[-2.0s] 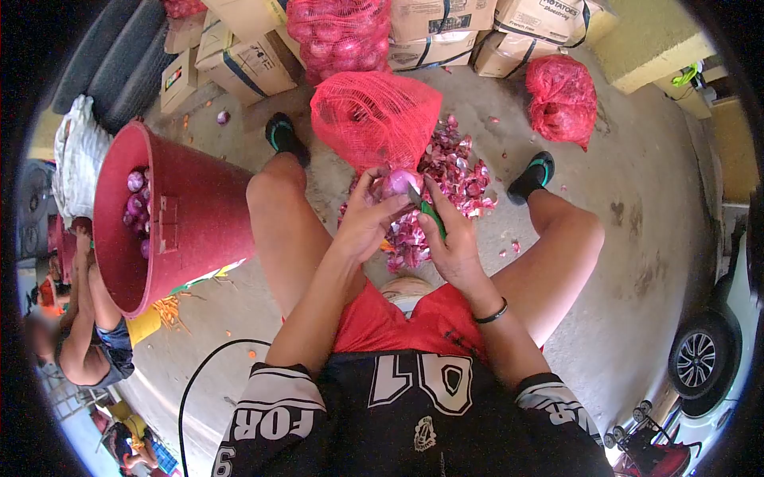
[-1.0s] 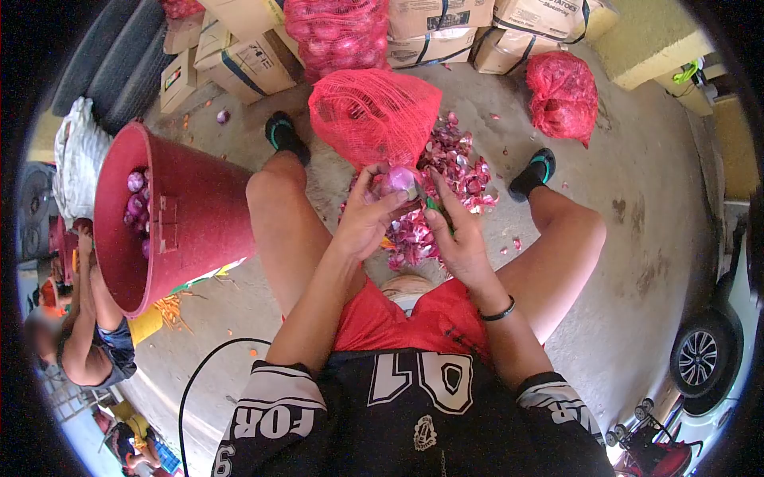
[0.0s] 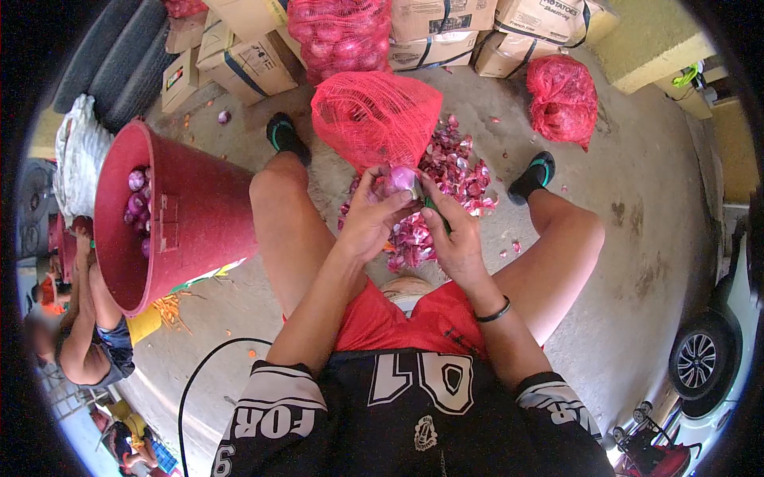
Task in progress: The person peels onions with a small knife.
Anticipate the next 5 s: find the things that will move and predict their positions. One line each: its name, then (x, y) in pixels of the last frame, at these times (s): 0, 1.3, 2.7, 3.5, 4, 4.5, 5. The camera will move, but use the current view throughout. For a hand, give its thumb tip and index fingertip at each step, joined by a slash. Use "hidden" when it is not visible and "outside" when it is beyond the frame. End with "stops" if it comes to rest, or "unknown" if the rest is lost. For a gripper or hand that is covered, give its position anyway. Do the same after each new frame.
green utility knife: (430, 205) (441, 221) (432, 209) (432, 211) (431, 207) (462, 201) (468, 199)
red onion: (400, 181) (390, 190) (400, 183) (403, 183) (407, 188) (405, 193) (412, 200)
left hand: (404, 195)/(391, 171) (397, 195)/(399, 162) (401, 187)/(393, 168) (388, 174)/(401, 171) (394, 179)/(405, 175) (389, 193)/(400, 167) (405, 202)/(407, 171)
right hand: (426, 212)/(428, 180) (445, 218)/(431, 193) (430, 217)/(432, 183) (431, 219)/(440, 180) (430, 220)/(431, 183) (460, 199)/(458, 174) (445, 198)/(454, 184)

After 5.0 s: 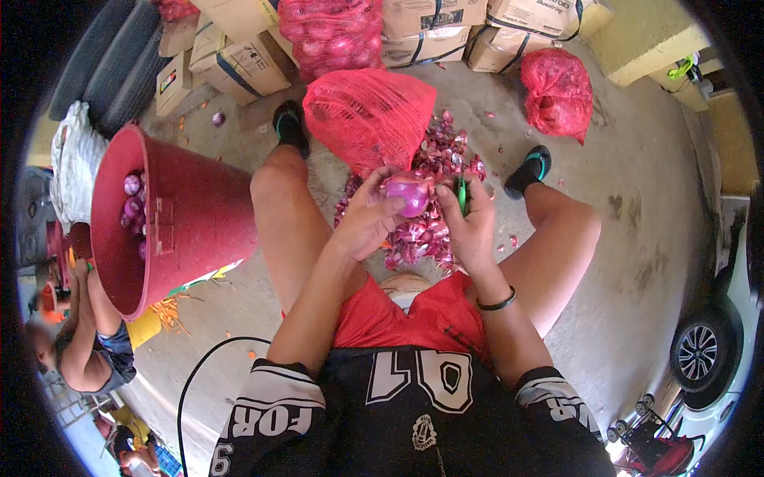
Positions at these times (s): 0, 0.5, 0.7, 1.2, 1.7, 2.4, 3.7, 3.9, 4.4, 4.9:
green utility knife: (462, 193) (464, 183) (484, 177) (453, 209) (464, 196) (475, 208) (489, 202) (506, 196) (425, 208) (478, 213)
red onion: (406, 196) (414, 204) (410, 202) (412, 202) (416, 206) (421, 218) (418, 201) (414, 197) (402, 196) (405, 200)
left hand: (398, 198)/(400, 166) (395, 203)/(417, 181) (402, 214)/(410, 175) (419, 223)/(413, 179) (423, 222)/(421, 189) (427, 239)/(430, 188) (416, 223)/(412, 176) (413, 213)/(410, 174) (400, 197)/(406, 175) (405, 207)/(405, 175)
right hand: (438, 193)/(448, 178) (457, 179)/(467, 168) (468, 174)/(476, 163) (438, 208)/(445, 191) (447, 197)/(446, 199) (473, 180)/(459, 187) (468, 194)/(466, 192) (484, 185)/(486, 174) (433, 224)/(428, 189) (470, 194)/(467, 168)

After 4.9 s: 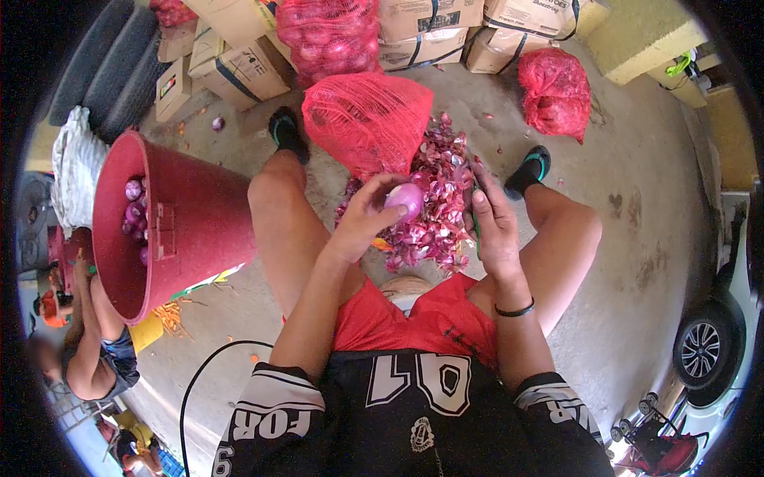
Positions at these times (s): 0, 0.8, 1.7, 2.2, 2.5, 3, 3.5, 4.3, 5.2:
green utility knife: (476, 215) (429, 211) (446, 202) (436, 198) (441, 189) (423, 113) (422, 96) (441, 133) (454, 118)
red onion: (403, 203) (398, 191) (390, 191) (110, 162) hidden hidden hidden hidden hidden
nearly empty red mesh sack: (368, 122) (368, 122) (368, 122) (368, 122) (368, 122) (372, 106) (378, 112) stops
left hand: (403, 210)/(403, 178) (395, 193)/(395, 172) (381, 194)/(385, 172) (150, 157)/(164, 131) (335, 138)/(335, 129) (345, 112)/(339, 101) (357, 109)/(355, 113) (328, 116)/(327, 117) (405, 136)/(405, 129)
right hand: (468, 196)/(464, 170) (421, 217)/(431, 177) (440, 206)/(445, 176) (429, 205)/(434, 178) (421, 192)/(428, 182) (408, 111)/(417, 108) (404, 97)/(421, 101) (443, 106)/(436, 106) (451, 102)/(448, 96)

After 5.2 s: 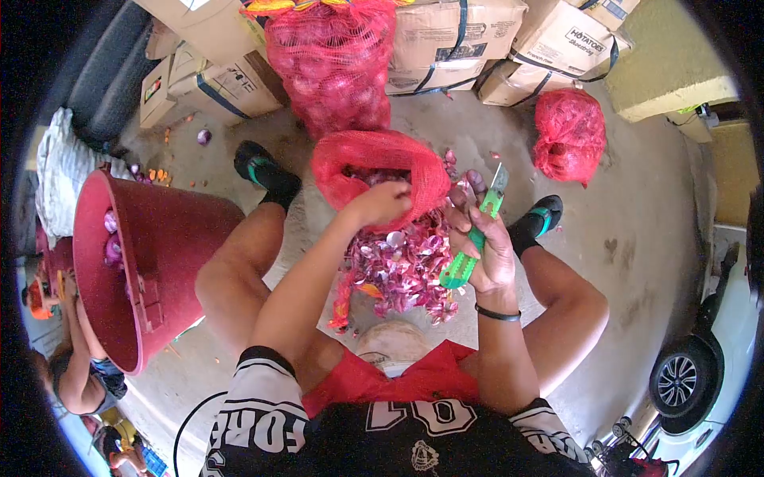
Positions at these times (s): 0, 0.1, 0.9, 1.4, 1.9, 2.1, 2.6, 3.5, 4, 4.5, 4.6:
green utility knife: (476, 233) (481, 240) (508, 269) (428, 335) (448, 340) (456, 329) (447, 320) (448, 319) (444, 313) (472, 312) (473, 283)
red onion: hidden hidden (378, 165) (386, 293) (411, 298) (416, 293) (421, 296) (421, 311) (416, 304) (418, 316) (419, 314)
left hand: (409, 202)/(410, 190) (401, 187)/(406, 177) (385, 172)/(379, 152) (384, 321)/(368, 254) (405, 312)/(405, 258) (425, 314)/(419, 258) (427, 321)/(419, 268) (418, 311)/(420, 292) (415, 313)/(420, 285) (410, 334)/(417, 284) (411, 333)/(414, 283)
right hand: (477, 212)/(474, 197) (483, 221)/(478, 203) (499, 258)/(493, 230) (427, 347)/(435, 304) (444, 351)/(458, 307) (453, 334)/(465, 299) (444, 331)/(458, 289) (442, 329)/(452, 297) (443, 324)/(448, 294) (475, 288)/(471, 263) (463, 291)/(464, 268)

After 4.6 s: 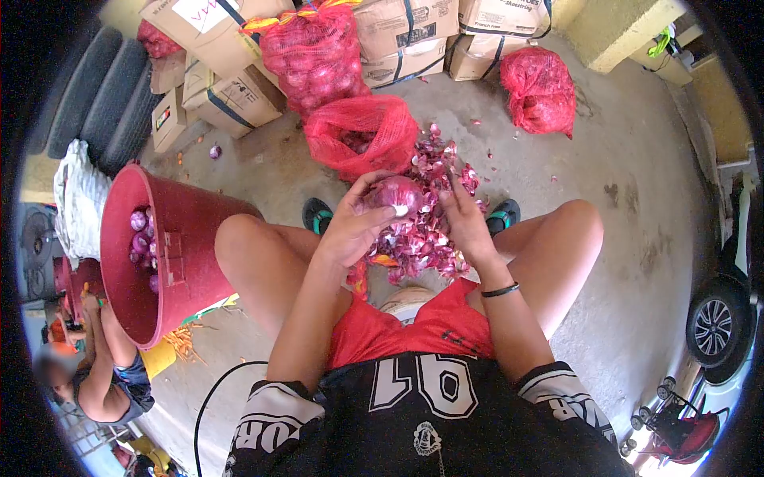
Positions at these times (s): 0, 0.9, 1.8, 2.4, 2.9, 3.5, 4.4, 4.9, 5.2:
green utility knife: (452, 191) (422, 213) (438, 196) (424, 208) (431, 203) (426, 206) (430, 208) (469, 191) (483, 184)
left hand: (392, 211)/(390, 175) (396, 204)/(388, 176) (387, 206)/(382, 170) (402, 200)/(381, 171) (396, 199)/(381, 171) (403, 201)/(381, 169) (392, 192)/(385, 161) (409, 213)/(399, 178) (397, 209)/(399, 176)
right hand: (443, 195)/(443, 182) (420, 223)/(416, 188) (439, 201)/(441, 178) (420, 213)/(423, 176) (431, 205)/(431, 177) (421, 212)/(423, 178) (428, 220)/(429, 183) (448, 186)/(454, 183) (461, 177)/(469, 174)

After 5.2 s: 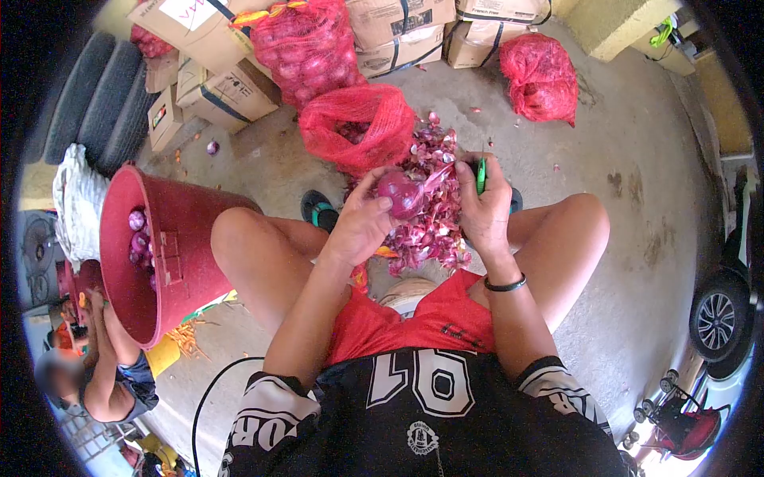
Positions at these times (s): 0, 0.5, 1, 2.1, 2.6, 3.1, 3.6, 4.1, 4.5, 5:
green utility knife: (481, 174) (477, 168) (413, 202) (422, 208) (430, 185) (449, 197) (460, 184) (488, 168) (513, 168) (467, 181)
red onion: (398, 194) (388, 191) (379, 192) (387, 188) (400, 193) (398, 194) (404, 195) (409, 211) (397, 186) (393, 187)
left hand: (390, 201)/(393, 167) (382, 189)/(387, 169) (379, 185)/(379, 173) (390, 194)/(382, 171) (400, 212)/(391, 171) (408, 210)/(397, 169) (417, 215)/(405, 172) (403, 222)/(413, 179) (378, 175)/(399, 166) (387, 186)/(387, 165)
right hand: (457, 167)/(467, 163) (463, 166)/(472, 157) (404, 208)/(408, 174) (415, 214)/(415, 176) (430, 190)/(428, 165) (428, 198)/(435, 176) (439, 186)/(444, 190) (469, 165)/(477, 167) (493, 160)/(496, 166) (461, 178)/(472, 154)

